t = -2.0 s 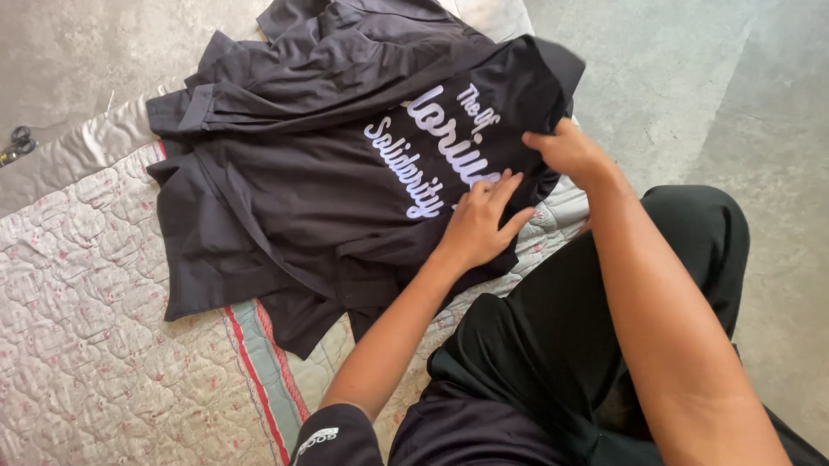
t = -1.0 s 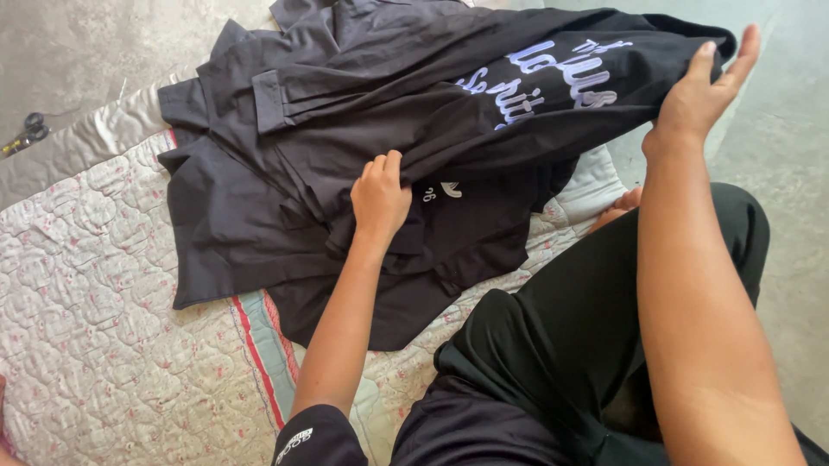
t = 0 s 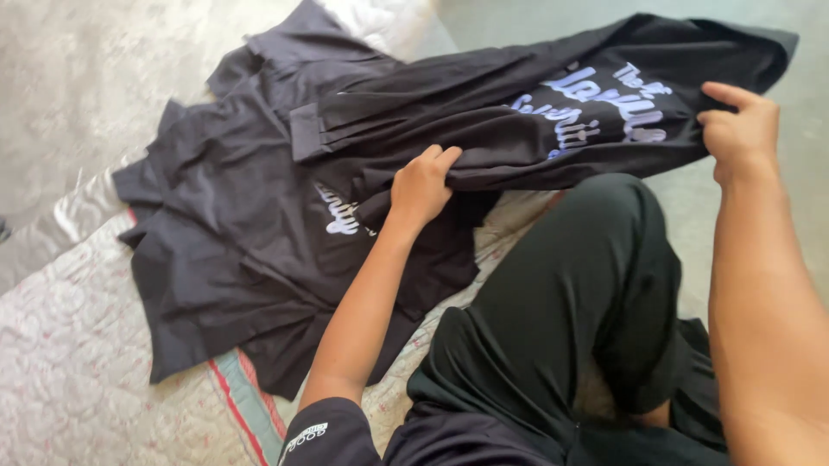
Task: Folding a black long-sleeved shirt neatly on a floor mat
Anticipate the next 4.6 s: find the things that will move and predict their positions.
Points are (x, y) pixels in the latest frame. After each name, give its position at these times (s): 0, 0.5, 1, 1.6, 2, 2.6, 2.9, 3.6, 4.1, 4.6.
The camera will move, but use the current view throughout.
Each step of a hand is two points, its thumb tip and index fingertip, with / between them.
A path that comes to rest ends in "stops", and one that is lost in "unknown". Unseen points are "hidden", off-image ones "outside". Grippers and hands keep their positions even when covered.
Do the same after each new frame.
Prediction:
black long-sleeved shirt with white lettering: (531, 116) outside outside outside outside outside outside (794, 276) (814, 277) (826, 268)
left hand: (439, 184)/(459, 155) (703, 158)/(725, 154) (723, 226)/(748, 225) (744, 167)/(702, 121) (780, 138)/(719, 106) (782, 89)/(790, 55) (790, 105)/(761, 71) (688, 139)/(676, 127) (798, 166)/(801, 140) (827, 155)/(828, 106)
right hand: (703, 118)/(704, 85) outside outside outside outside outside outside outside outside outside

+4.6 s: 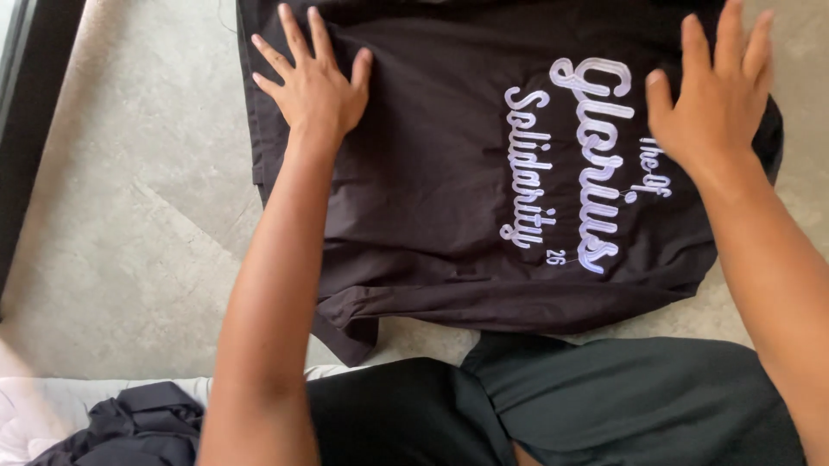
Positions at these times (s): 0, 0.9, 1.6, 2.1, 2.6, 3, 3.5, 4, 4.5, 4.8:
black long-sleeved shirt with white lettering: (499, 149) (495, 171) (496, 186) (486, 190) (496, 177) (498, 180) (501, 180) (498, 181) (505, 184) (507, 178)
left hand: (369, 56)/(307, 14) (389, 250)/(349, 204) (422, 302)/(395, 253) (442, 325)/(426, 308) (371, 267)/(337, 250) (322, 268)/(308, 253) (315, 273)/(307, 270) (319, 275)/(306, 269) (320, 264)/(300, 262) (305, 272)/(303, 272)
right hand: (650, 80)/(684, 24) (581, 231)/(615, 185) (543, 291)/(556, 247) (539, 306)/(555, 289) (582, 270)/(609, 274) (598, 248)/(610, 251) (614, 243)/(624, 245) (691, 228)/(728, 229) (670, 245)/(687, 243) (688, 252)/(707, 233)

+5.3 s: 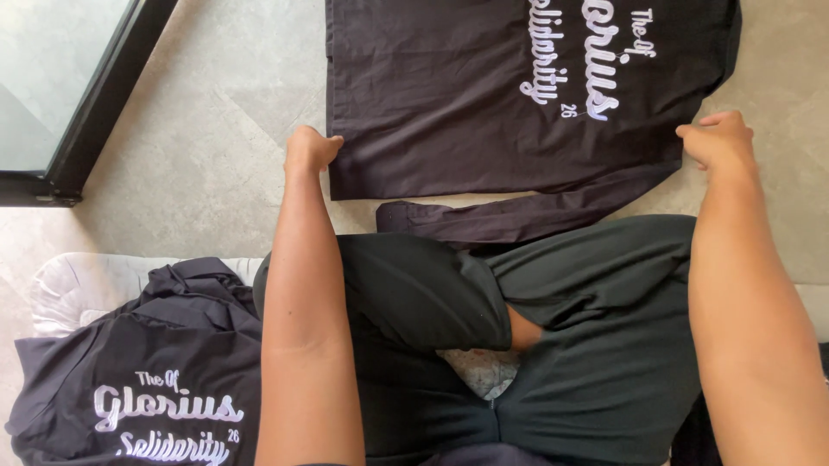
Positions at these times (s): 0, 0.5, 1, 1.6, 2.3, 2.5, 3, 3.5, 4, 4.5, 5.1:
black long-sleeved shirt with white lettering: (516, 71) (517, 69) (518, 66) (519, 55) (520, 60) (517, 59) (513, 56) (510, 52) (509, 48) (504, 42) (506, 52)
left hand: (338, 140)/(324, 157) (338, 116)/(332, 118) (336, 101)/(326, 102) (342, 51)/(339, 64) (437, 73)/(417, 41) (418, 73)/(404, 40) (427, 109)/(408, 72) unknown
right hand: (683, 131)/(705, 129) (664, 99)/(675, 91) (656, 103)/(668, 92) (654, 103)/(669, 92) (629, 91)/(656, 63) (622, 82)/(640, 57) (603, 107)/(628, 71) (587, 124)/(622, 87) (592, 124)/(624, 89) (582, 171)/(584, 166) (539, 230)/(551, 219)

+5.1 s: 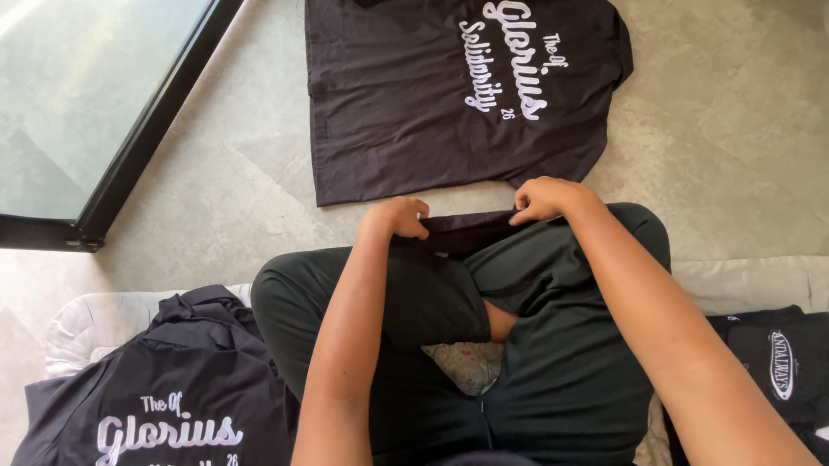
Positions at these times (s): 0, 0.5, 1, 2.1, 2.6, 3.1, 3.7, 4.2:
black long-sleeved shirt with white lettering: (453, 78) (455, 84) (458, 85) (460, 99) (465, 94) (462, 89) (467, 96) (465, 103)
left hand: (428, 237)/(426, 227) (402, 225)/(406, 206) (366, 129)/(358, 124) (335, 154)/(323, 167) (343, 176)/(330, 178) (418, 168)/(399, 149) (423, 160)/(411, 146) (351, 167)/(341, 152)
right hand: (512, 225)/(521, 216) (539, 221)/(542, 213) (537, 134)/(542, 127) (553, 161)/(559, 159) (561, 155)/(568, 157) (531, 148)/(533, 136) (505, 173)/(513, 145) (506, 168)/(513, 141)

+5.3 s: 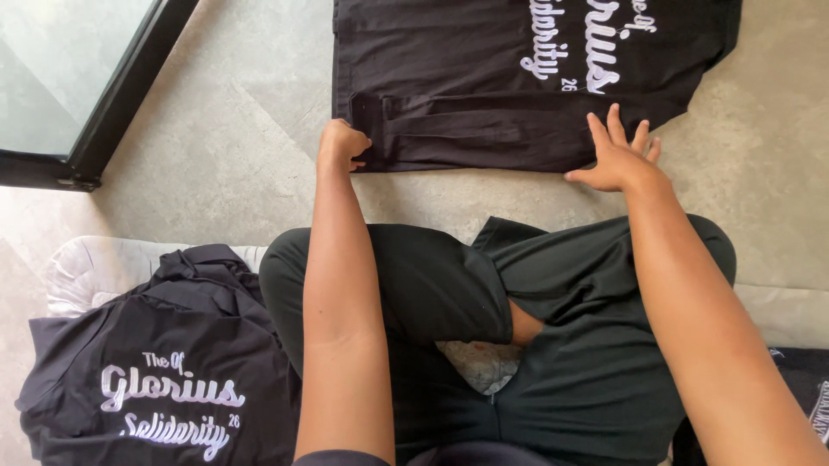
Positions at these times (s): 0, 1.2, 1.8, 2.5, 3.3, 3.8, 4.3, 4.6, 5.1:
black long-sleeved shirt with white lettering: (518, 62) (520, 43) (519, 59) (525, 64) (518, 50) stops
left hand: (368, 142)/(350, 132) (481, 150)/(462, 120) (490, 160)/(489, 126) (379, 136)/(347, 120) (418, 156)/(424, 149) (416, 154)/(417, 147) (414, 157)/(413, 152) (410, 159)/(405, 146) (385, 159)/(387, 142)
right hand: (567, 177)/(595, 119) (595, 125)/(634, 103) (589, 121)/(608, 101) (585, 128)/(612, 102) (554, 180)/(555, 154) (562, 154)/(559, 141) (552, 169)/(555, 151) (559, 142)/(559, 129) (557, 164)/(561, 149)

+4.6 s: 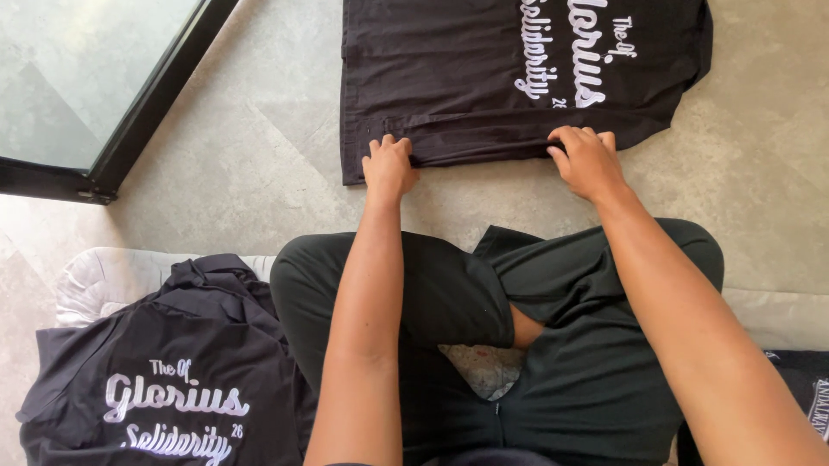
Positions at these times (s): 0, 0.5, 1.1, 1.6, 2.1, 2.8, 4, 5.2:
left hand: (412, 172)/(407, 160) (388, 172)/(390, 157) (389, 153)/(388, 151) (385, 119)/(379, 121) (389, 89)/(368, 87) (361, 74)/(360, 81) (365, 102)/(346, 97) (361, 82)/(362, 71)
right hand: (552, 154)/(552, 142) (551, 175)/(554, 161) (559, 156)/(561, 150) (559, 109)/(564, 98) (558, 82)/(567, 71) (587, 79)/(593, 72) (608, 81)/(616, 85) (590, 74)/(589, 74)

